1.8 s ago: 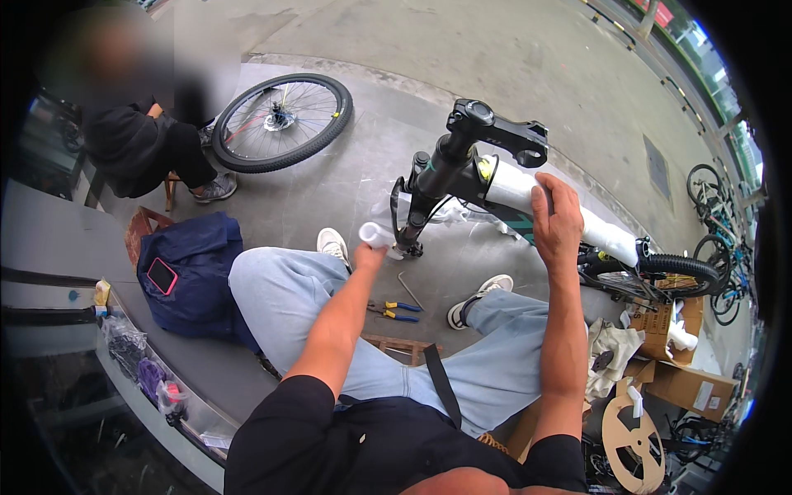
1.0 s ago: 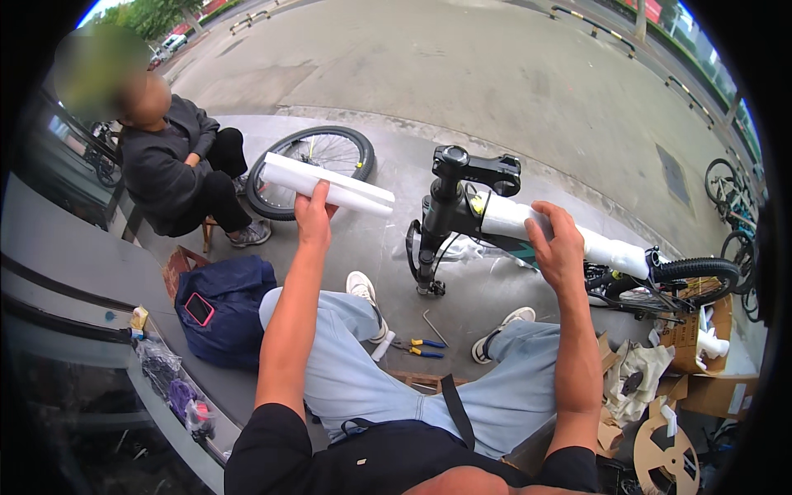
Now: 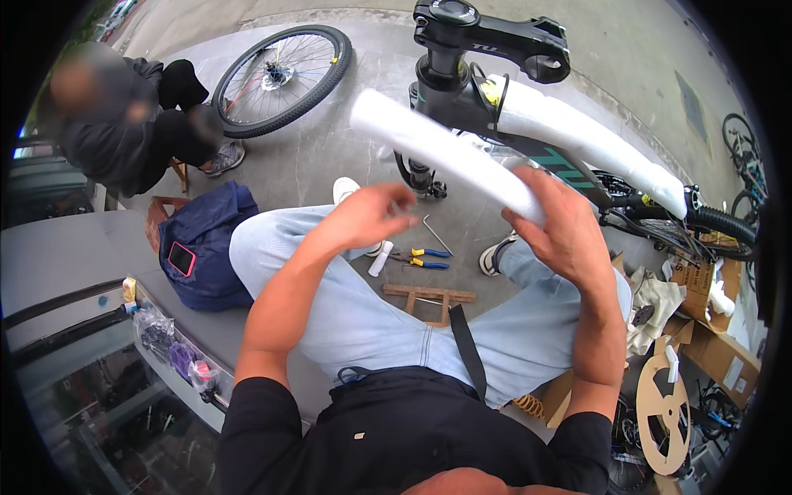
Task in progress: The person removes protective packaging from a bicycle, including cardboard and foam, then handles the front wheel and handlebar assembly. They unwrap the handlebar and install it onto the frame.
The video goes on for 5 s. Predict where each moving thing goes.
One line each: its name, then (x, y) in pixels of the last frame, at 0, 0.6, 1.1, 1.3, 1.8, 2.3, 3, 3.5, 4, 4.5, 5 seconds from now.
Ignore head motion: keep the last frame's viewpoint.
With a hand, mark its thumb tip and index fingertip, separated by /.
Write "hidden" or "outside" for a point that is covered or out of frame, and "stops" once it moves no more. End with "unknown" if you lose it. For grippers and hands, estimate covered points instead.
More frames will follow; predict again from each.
long white foam tube: (448, 155) (441, 213) (461, 238) (456, 252) (455, 277) (468, 321) (446, 296) (477, 299) (684, 313) (666, 326) (739, 331)
small white foam piece: (380, 257) (391, 248) (404, 259) (425, 243) (440, 227) (458, 260) (446, 245) hidden hidden hidden hidden
left hand: (407, 227)/(406, 207) (398, 276)/(391, 269) (404, 269)/(407, 257) (401, 255)/(411, 235) (405, 229)/(421, 217) (429, 254)/(434, 235) (446, 247)/(438, 226) (430, 263)/(444, 230) (406, 241)/(412, 219) (397, 257)/(397, 228) (411, 264)/(410, 234)
right hand: (513, 219)/(515, 180) (502, 253)/(504, 221) (502, 236)/(510, 212) (496, 231)/(499, 209) (489, 214)/(483, 207) (482, 247)/(478, 235) (492, 268)/(491, 184) (502, 268)/(496, 233) (636, 300)/(639, 289) (641, 316)/(636, 318) (633, 257)/(639, 250)

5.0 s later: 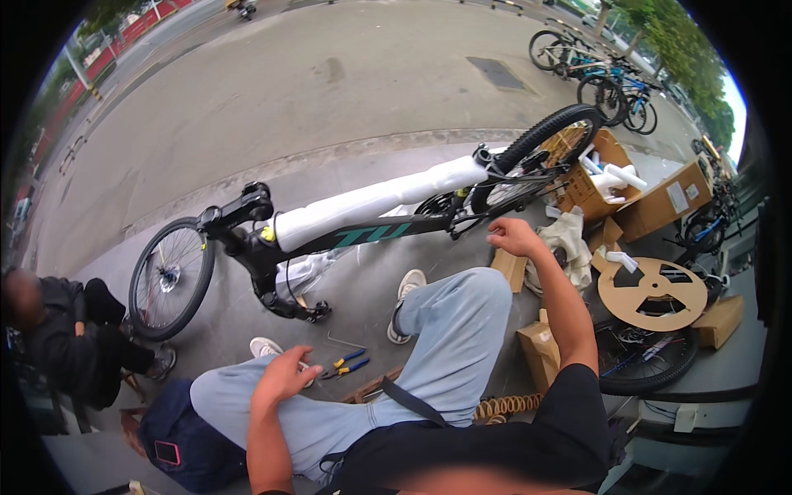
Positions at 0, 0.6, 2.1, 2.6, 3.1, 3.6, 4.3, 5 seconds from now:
black handlebar with brake levers: hidden hidden (306, 200) (158, 198) (119, 228) (130, 221) (156, 209) (128, 210)
white foam bag: hidden hidden (327, 130) (103, 129) (118, 115) (115, 103) (153, 64) (200, 63)
white foam bag: hidden hidden (303, 242) (194, 230) (147, 337) (167, 343) (125, 317) (82, 284)
left hand: (320, 370)/(309, 351) (330, 363)/(322, 337) (316, 195)/(311, 204) (167, 185)/(163, 191) (134, 213)/(127, 223) (146, 195)/(137, 205) (181, 194)/(169, 182) (157, 200)/(147, 185)
right hand: (490, 237)/(493, 228) (319, 186)/(320, 178) (284, 214)/(302, 217) (278, 213)/(287, 205) (257, 244)/(261, 237) (275, 229)/(275, 215) (286, 240)/(287, 232) (277, 282)/(255, 268)

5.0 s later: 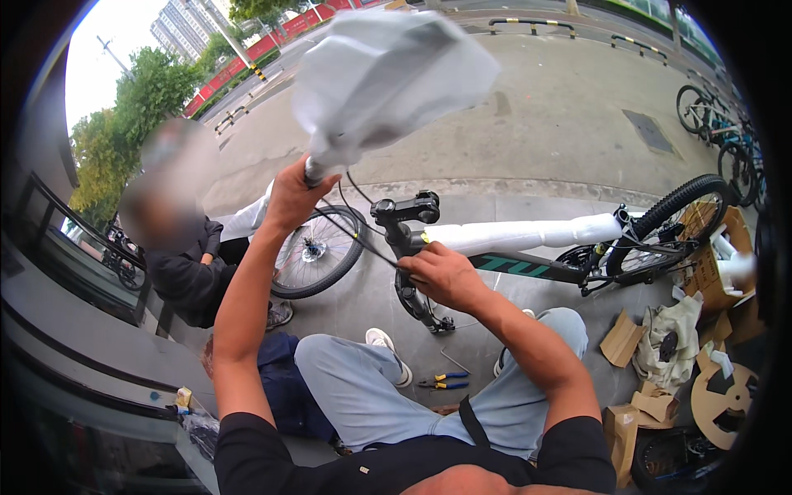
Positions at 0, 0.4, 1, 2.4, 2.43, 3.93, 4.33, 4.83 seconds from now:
black handlebar with brake levers: (307, 179) (267, 226) (291, 277) (315, 329) (314, 329) (323, 347) (324, 346) (333, 347)
white foam bag: (386, 80) (305, 238) (358, 350) (388, 350) (388, 350) (389, 361) (386, 362) (415, 358)
white foam bag: (245, 219) (240, 223) (233, 227) (224, 306) (223, 303) (230, 327) (234, 320) (238, 326)
clear plastic wrap: hidden hidden (285, 267) (330, 334) (329, 333) (337, 351) stops
left hand: (336, 180)/(329, 165) (302, 221)/(295, 204) (318, 268)/(299, 268) (283, 311)/(303, 310) (283, 311)/(303, 310) (288, 335)/(309, 330) (291, 330)/(311, 329) (275, 331)/(297, 326)
right hand: (419, 279)/(405, 261) (419, 290)/(420, 258) (385, 371)/(387, 344) (380, 353)/(387, 341) (381, 353)/(388, 343) (387, 364)/(382, 337) (370, 389)/(386, 376) (419, 388)/(412, 337)

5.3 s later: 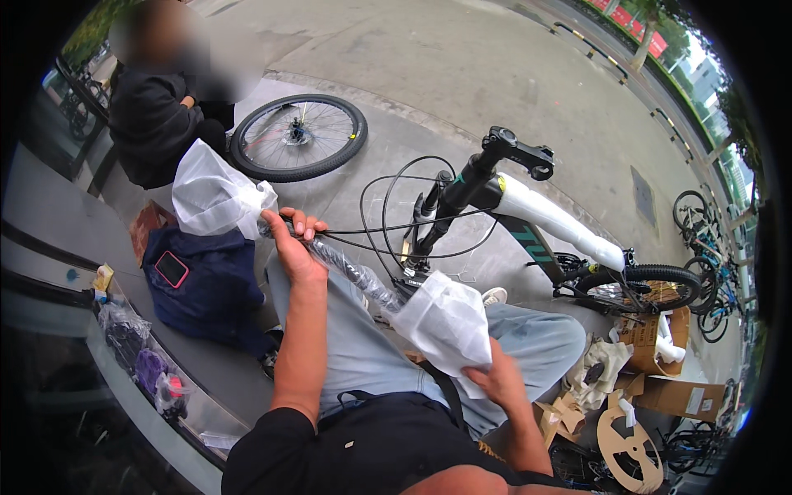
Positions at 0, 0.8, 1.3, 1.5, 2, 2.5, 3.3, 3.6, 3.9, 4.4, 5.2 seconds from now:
black handlebar with brake levers: (340, 262) (331, 260) (335, 257) (337, 256) (343, 263) (348, 276) (358, 282) (356, 275) (351, 268) (356, 270) (322, 239)
white foam bag: (217, 194) (219, 179) (223, 173) (232, 172) (240, 174) (252, 169) (248, 176) (265, 183) (245, 133) (269, 95) (597, 350)
clear plastic wrap: (350, 270) (346, 276) (355, 287) (357, 289) (361, 295) (368, 310) (375, 313) (368, 306) (361, 299) (352, 266) (329, 247)
left hand: (261, 215)/(288, 214) (302, 215)/(314, 235) (327, 218)/(323, 221) (333, 219)/(328, 220) (339, 225)/(333, 227) (342, 232)/(332, 227) (350, 250)/(344, 241) (360, 249)/(354, 242) (363, 247)/(359, 248) (376, 253)/(370, 254) (305, 209)/(315, 208)
right hand: (463, 371)/(480, 333) (581, 275)/(589, 259) (288, 216)/(281, 196) (303, 223)/(299, 205) (315, 225)/(308, 215) (302, 245)/(308, 216) (275, 235)/(257, 208) (215, 138)/(232, 120) (211, 39)/(227, 32) (285, 21)/(294, 25) (593, 383)/(600, 386)

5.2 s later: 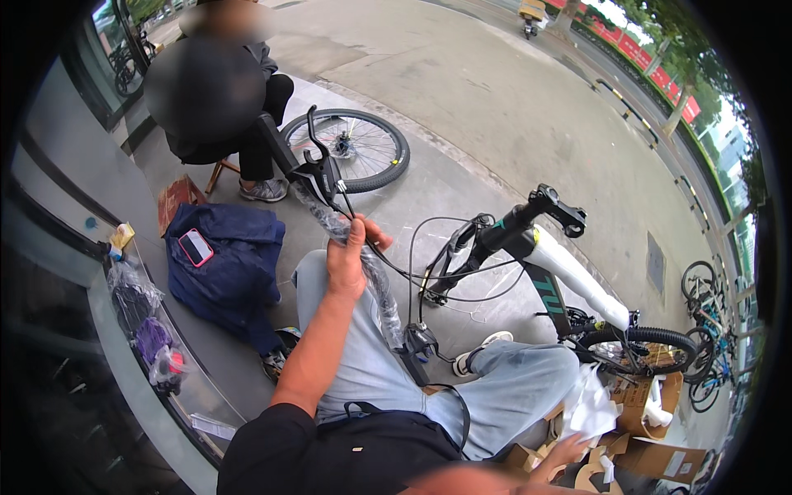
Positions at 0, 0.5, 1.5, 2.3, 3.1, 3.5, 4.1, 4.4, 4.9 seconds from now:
black handlebar with brake levers: (365, 254) (360, 250) (355, 224) (374, 254) (348, 223) (373, 245) (349, 157) (353, 161) (353, 173)
white foam bag: (589, 403) (564, 413) (517, 426) stops
clear plastic wrap: (370, 262) (358, 250) (357, 225) (161, 243) (269, 230) (314, 214) (329, 165) hidden hidden
left hand: (355, 223)/(363, 223) (328, 184)/(333, 186) (389, 297)/(376, 308) (180, 221)/(207, 210) (308, 192)/(329, 188) (339, 230)/(354, 216) (325, 139)/(352, 156) (337, 152)/(357, 162) (344, 163)/(354, 165)
right hand: (581, 434)/(587, 438) (503, 376)/(504, 370) (390, 354)/(399, 346) (387, 346)/(396, 346) (391, 347)/(402, 333) (434, 358)/(421, 349) (569, 246)/(551, 236) (571, 202)/(553, 197) (506, 149)/(495, 183)

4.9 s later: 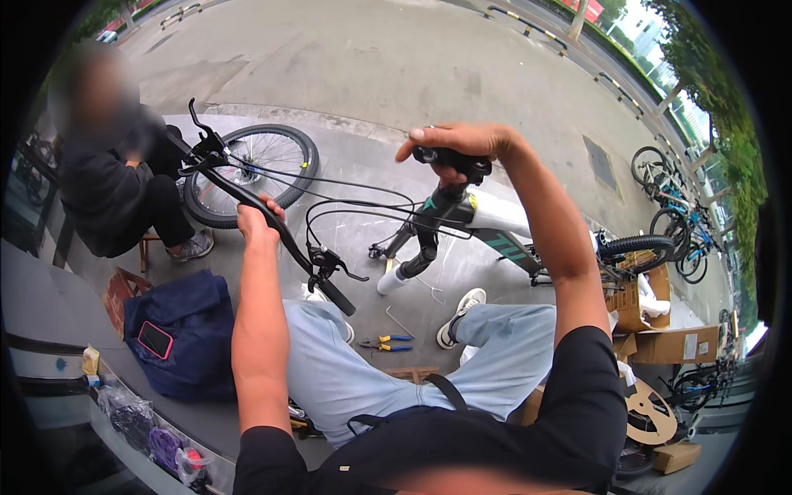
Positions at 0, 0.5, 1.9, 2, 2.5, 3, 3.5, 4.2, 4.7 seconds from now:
black bicycle frame with fork: (510, 235) (511, 240) (524, 262) (522, 258) (511, 239) (512, 248) (503, 246) stops
black handlebar with brake levers: (260, 208) (273, 216) (307, 226) (307, 221) (312, 218) (352, 268) (399, 292) stops
clear plastic wrap: hidden hidden hidden hidden hidden (322, 268) (345, 235) (349, 250) (358, 273)
left hand: (250, 198)/(260, 196) (253, 200)/(262, 200) (285, 219)/(306, 226) (284, 212)/(306, 220) (291, 213)/(312, 222) (336, 254)/(349, 263) (348, 243)/(340, 253) (350, 279)/(346, 284) (354, 291)/(349, 296)
right hand: (406, 131)/(408, 168) (421, 212)/(433, 182) (560, 229)/(522, 213) (560, 214)/(522, 197) (543, 177)/(512, 162) (535, 188)/(520, 180) (534, 198)/(519, 189) (386, 265)/(389, 261) (386, 259)/(388, 256)

